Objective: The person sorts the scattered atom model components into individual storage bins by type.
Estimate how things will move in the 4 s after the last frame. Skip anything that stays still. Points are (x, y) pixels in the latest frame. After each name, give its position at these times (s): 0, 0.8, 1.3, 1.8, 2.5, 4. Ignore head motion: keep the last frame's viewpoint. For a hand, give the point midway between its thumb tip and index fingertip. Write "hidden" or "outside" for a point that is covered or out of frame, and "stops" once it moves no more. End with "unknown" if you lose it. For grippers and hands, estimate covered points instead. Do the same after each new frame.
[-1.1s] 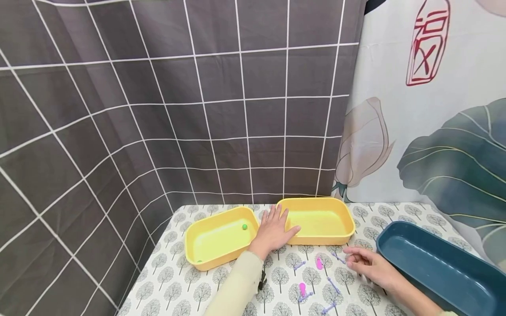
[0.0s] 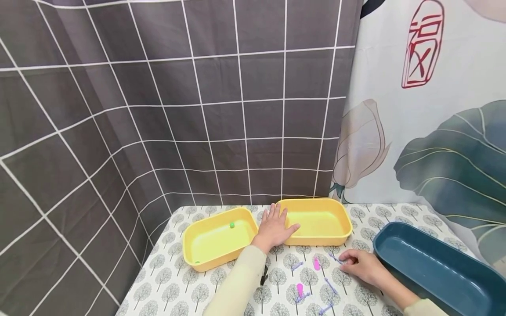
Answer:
purple bond stick: (335, 258) (334, 258) (336, 258) (333, 248) (328, 224) (322, 214)
right hand: (344, 266) (345, 264) (346, 264) (343, 250) (338, 226) (330, 210)

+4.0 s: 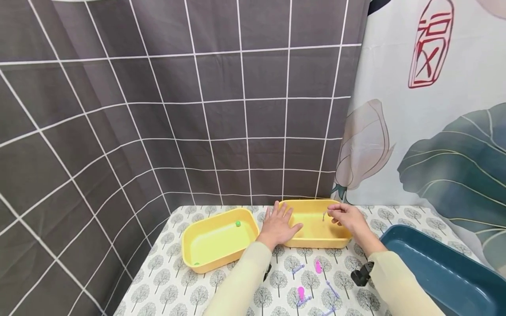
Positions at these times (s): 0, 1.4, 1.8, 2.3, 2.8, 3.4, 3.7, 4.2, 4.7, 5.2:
purple bond stick: (333, 289) (333, 289) (333, 289) (333, 289) (333, 289) (333, 289) (329, 291) (328, 291) (331, 289) (332, 277)
right hand: (332, 211) (343, 244) (346, 259) (347, 276) (343, 287) (339, 294) (338, 294) (339, 296) (343, 293) (343, 280)

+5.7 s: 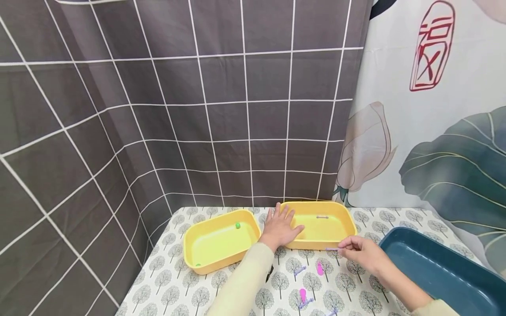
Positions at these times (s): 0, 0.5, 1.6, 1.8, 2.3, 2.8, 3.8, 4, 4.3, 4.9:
purple bond stick: (333, 249) (327, 231) (322, 222) stops
right hand: (343, 254) (338, 234) (333, 216) (334, 217) (332, 236) (336, 281) outside outside stops

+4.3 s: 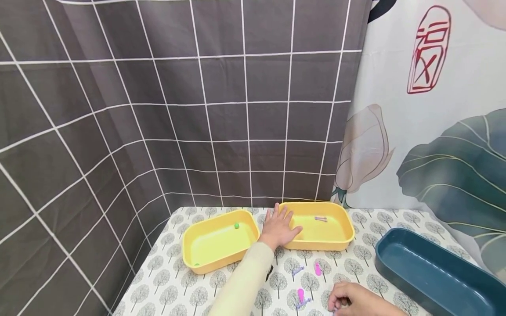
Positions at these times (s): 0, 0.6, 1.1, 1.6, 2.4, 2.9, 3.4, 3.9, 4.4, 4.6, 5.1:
purple bond stick: (334, 312) (334, 314) (324, 293) (322, 263) (322, 225) (324, 221) (318, 233) (318, 233) (318, 233) hidden hidden
right hand: (337, 314) (339, 315) (336, 294) (332, 265) (331, 228) (334, 221) (331, 216) (330, 221) (329, 232) (328, 236) (328, 249)

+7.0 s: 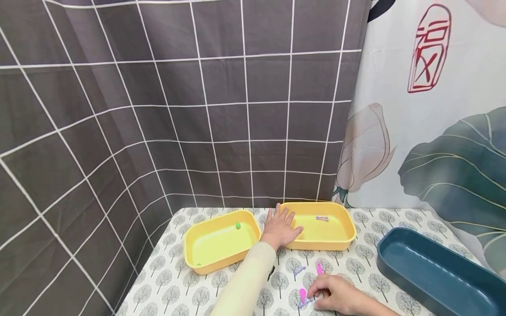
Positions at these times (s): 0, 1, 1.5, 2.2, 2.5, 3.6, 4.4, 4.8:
purple bond stick: (307, 303) (314, 276) (322, 239) (324, 220) stops
right hand: (315, 306) (323, 276) (331, 240) (333, 222) (332, 219) (320, 234) (311, 261) (307, 268)

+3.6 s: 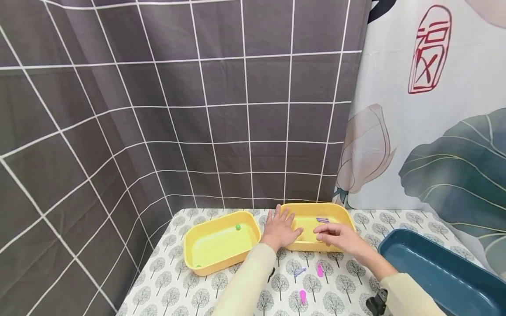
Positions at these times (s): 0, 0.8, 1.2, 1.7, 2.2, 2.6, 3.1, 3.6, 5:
purple bond stick: (300, 272) (300, 272) (300, 272) (300, 271) (299, 273) (298, 272) (301, 266) (306, 257) (322, 221)
right hand: (320, 235) (311, 263) (308, 269) (306, 273) (306, 276) (307, 275) (308, 267) (314, 260) (330, 223)

